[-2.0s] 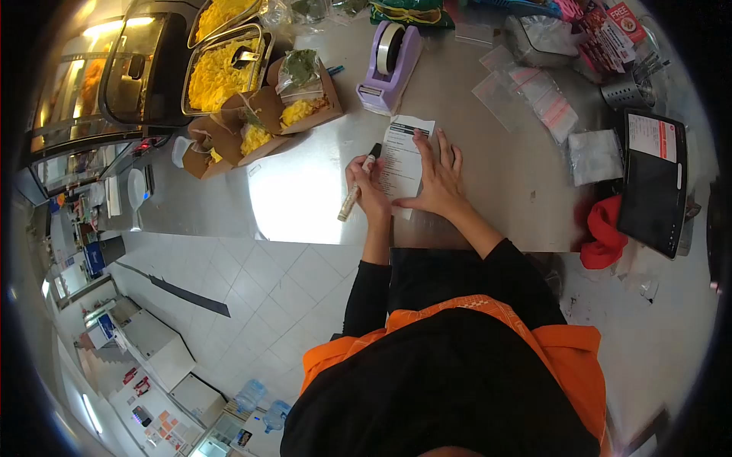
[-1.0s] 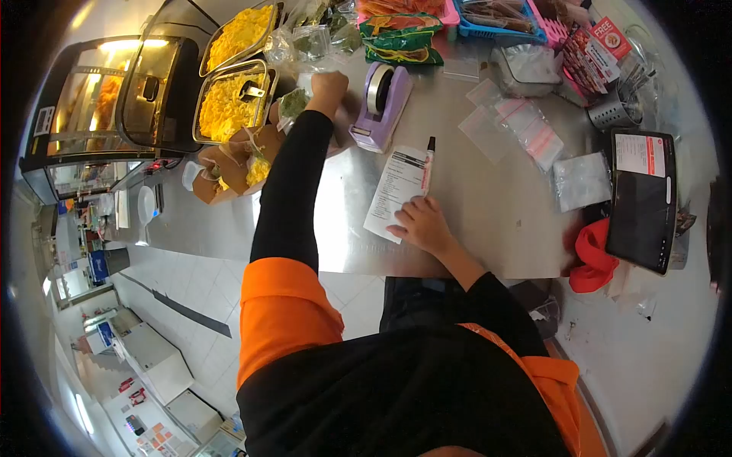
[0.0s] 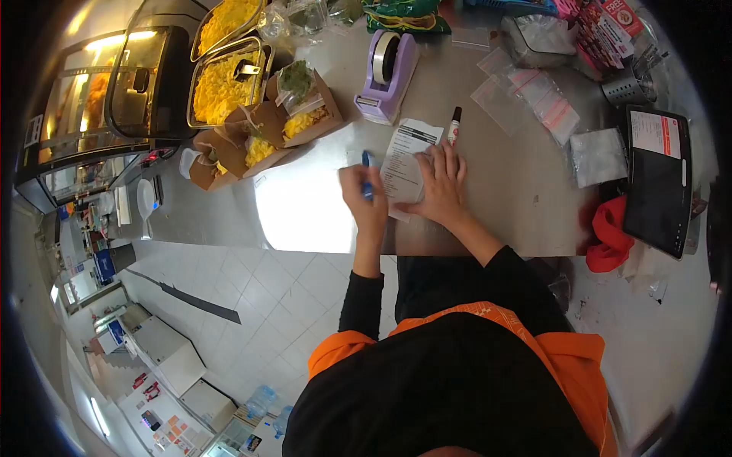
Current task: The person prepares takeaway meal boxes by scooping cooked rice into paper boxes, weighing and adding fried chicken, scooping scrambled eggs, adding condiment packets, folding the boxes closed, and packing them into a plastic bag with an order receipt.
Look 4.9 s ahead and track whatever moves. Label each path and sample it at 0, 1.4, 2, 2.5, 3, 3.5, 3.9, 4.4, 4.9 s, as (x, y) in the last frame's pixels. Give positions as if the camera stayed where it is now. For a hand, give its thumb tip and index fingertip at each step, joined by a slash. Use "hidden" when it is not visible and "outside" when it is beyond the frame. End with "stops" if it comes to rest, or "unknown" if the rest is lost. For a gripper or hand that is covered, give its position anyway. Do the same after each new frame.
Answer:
blue pen: (367, 177) (376, 183) (373, 190) (369, 196) (361, 209) (371, 212) (359, 194) (389, 160) (389, 160)
brown paper meal box: (303, 106) (303, 106) (303, 106) (303, 106) (303, 106) (303, 106) (303, 106) (303, 111) (332, 176)
green condiment packet: (297, 82) (297, 82) (297, 82) (297, 82) (297, 82) (297, 82) (297, 82) (297, 91) (335, 168)
left hand: (375, 168)/(368, 171) (386, 159)/(382, 168) (384, 166)/(381, 174) (384, 170)/(380, 178) (368, 183)/(368, 194) (379, 187)/(375, 195) (364, 172)/(359, 174) (312, 142)/(308, 139) (315, 243)/(305, 234)
right hand: (402, 204)/(420, 155) (416, 191)/(429, 155) (413, 199)/(428, 154) (413, 198)/(428, 157) (406, 201)/(424, 156) (406, 205)/(421, 154) (405, 207)/(420, 155) (401, 218)/(395, 190) (334, 169)/(333, 154)

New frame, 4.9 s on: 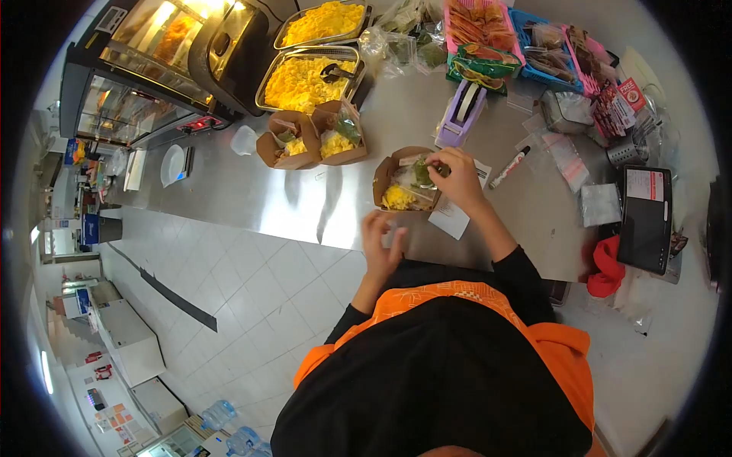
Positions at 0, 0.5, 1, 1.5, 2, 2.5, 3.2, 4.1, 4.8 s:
brown paper meal box: (407, 182) (418, 183) (417, 187) (413, 193) (413, 205) (408, 206) (406, 205) (401, 209) (400, 148)
left hand: (400, 226)/(395, 216) (382, 165)/(391, 150) (396, 169)/(385, 156) (403, 182)/(397, 159) (366, 202)/(376, 187) (394, 201)/(391, 190) (397, 191)/(399, 191) (364, 177)/(331, 167) (294, 220)/(294, 211)
right hand: (431, 169)/(432, 157) (458, 166)/(454, 155) (449, 188)/(450, 167) (422, 185)/(426, 162) (427, 194)/(433, 189) (412, 200)/(412, 184) (408, 202)/(404, 189) (403, 222)/(393, 183) (391, 218)/(398, 189)

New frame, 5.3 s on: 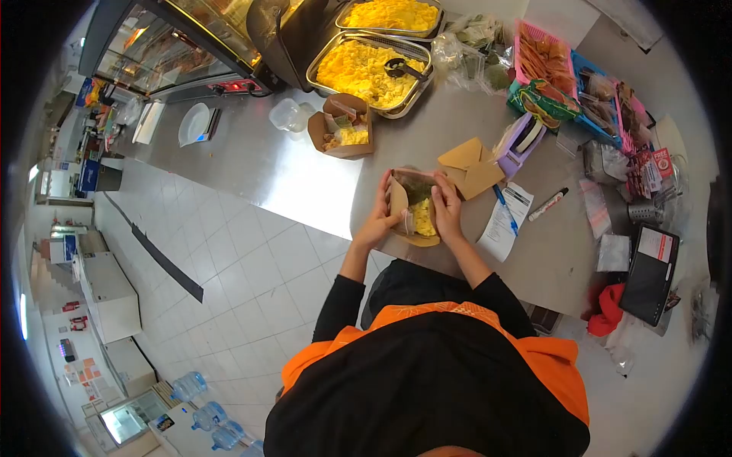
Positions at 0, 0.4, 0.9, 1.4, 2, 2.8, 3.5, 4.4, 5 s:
brown paper meal box: (414, 208) (415, 204) (418, 202) (424, 204) (418, 203) (416, 220) (411, 221) (411, 215) (406, 144)
brown paper meal box: (341, 127) (341, 127) (341, 127) (341, 127) (341, 127) (341, 127) (341, 127) (341, 127) (328, 165)
left hand: (410, 212)/(389, 170) (388, 223)/(380, 180) (408, 201)/(402, 191) (412, 202)/(397, 163) (408, 198)/(400, 171) (411, 224)/(400, 199) (406, 202)/(406, 211) (401, 201)/(382, 177) (353, 186)/(305, 176)
right hand: (432, 189)/(430, 174) (427, 196)/(429, 188) (436, 230)/(430, 226) (424, 232)/(453, 198) (431, 207)/(439, 179) (434, 224)/(434, 223) (412, 214)/(416, 204) (417, 205)/(417, 196) (392, 157)/(412, 126)

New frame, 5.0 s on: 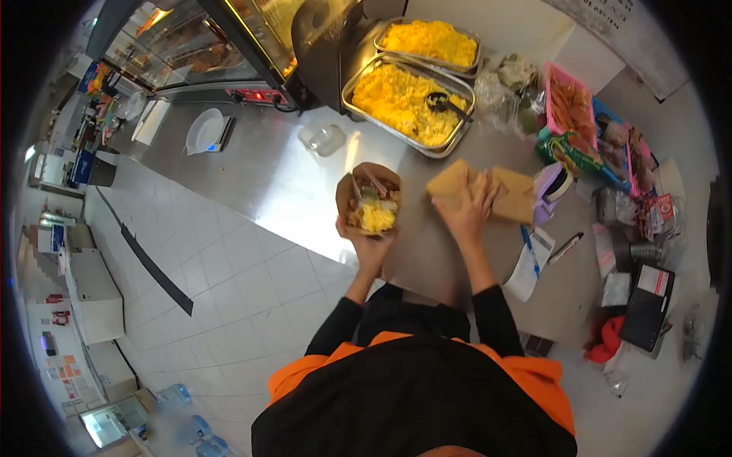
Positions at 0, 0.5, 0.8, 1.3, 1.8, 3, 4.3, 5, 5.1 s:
brown paper meal box: (512, 195) (512, 195) (512, 195) (512, 195) (512, 195) (512, 195) (512, 195) (497, 215) (506, 223)
brown paper meal box: (368, 201) (390, 228) (405, 242) (412, 257) (412, 260) (410, 265) (416, 263) (465, 187) (462, 188)
left hand: (398, 228)/(348, 212) (389, 212)/(388, 188) (393, 237)/(401, 230) (412, 256)/(409, 233) (411, 245)/(410, 247) (412, 243)/(414, 235) (413, 290)/(430, 242) (472, 212)/(516, 182) (466, 212)/(513, 179)
right hand: (441, 201)/(465, 173) (404, 226)/(420, 204) (418, 236)/(415, 232) (418, 264)/(423, 251) (412, 259)/(424, 245) (417, 254)/(417, 248) (440, 245)/(446, 231) (479, 234)/(518, 204) (502, 238)/(540, 224)

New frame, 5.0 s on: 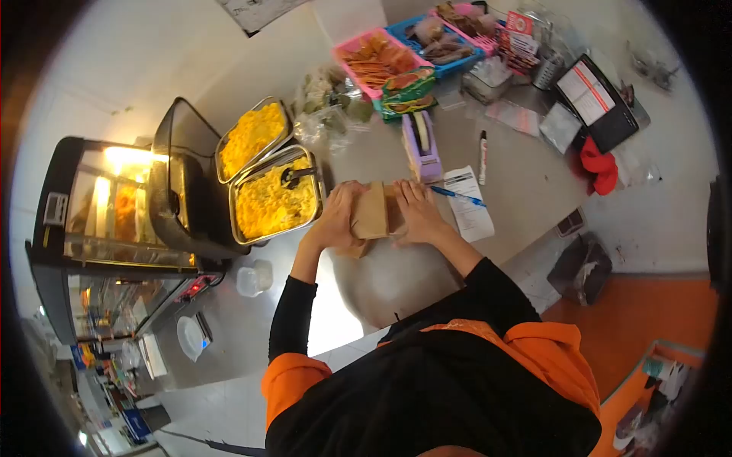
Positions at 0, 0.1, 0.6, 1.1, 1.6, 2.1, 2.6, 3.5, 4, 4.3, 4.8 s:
paper order receipt: (468, 203) (468, 203) (475, 165) (488, 130) (364, 222) (362, 215) (362, 215) (364, 219) (357, 191) (358, 219) (358, 219)
left hand: (365, 239)/(366, 188) (364, 242)/(365, 186) (431, 147)/(432, 156) (441, 179)/(438, 180) (344, 214)/(336, 218) (318, 198)/(317, 198) (433, 170)/(429, 175) (377, 203)/(344, 169) (397, 183)/(370, 140) (614, 169)/(616, 154) (630, 183)/(635, 172)
right hand: (396, 239)/(397, 188) (412, 224)/(427, 182) (479, 138)/(485, 127) (493, 93)/(490, 87) (367, 230)/(355, 195) (406, 189)/(415, 156) (471, 181)/(472, 171) (392, 258)/(382, 232) (601, 187)/(602, 184) (636, 152)/(634, 149) (643, 145)/(642, 142)

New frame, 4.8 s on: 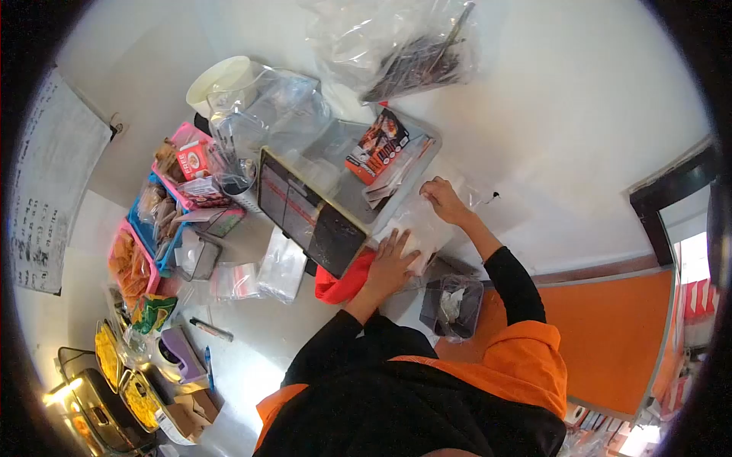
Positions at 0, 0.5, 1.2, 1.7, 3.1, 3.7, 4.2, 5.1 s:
clear plastic carrier bag: (421, 226) (513, 276) outside outside outside outside (242, 451) (243, 400)
left hand: (412, 273)/(419, 251) (431, 294)/(434, 264) (328, 424)/(340, 412) (341, 456)/(346, 456) outside outside/(208, 447) (255, 446)/(248, 433) (261, 420)/(251, 400)
right hand: (428, 197)/(423, 195) (591, 307)/(588, 256) outside outside (413, 415)/(413, 420) outside (292, 435)/(268, 411) (161, 290)/(153, 287)

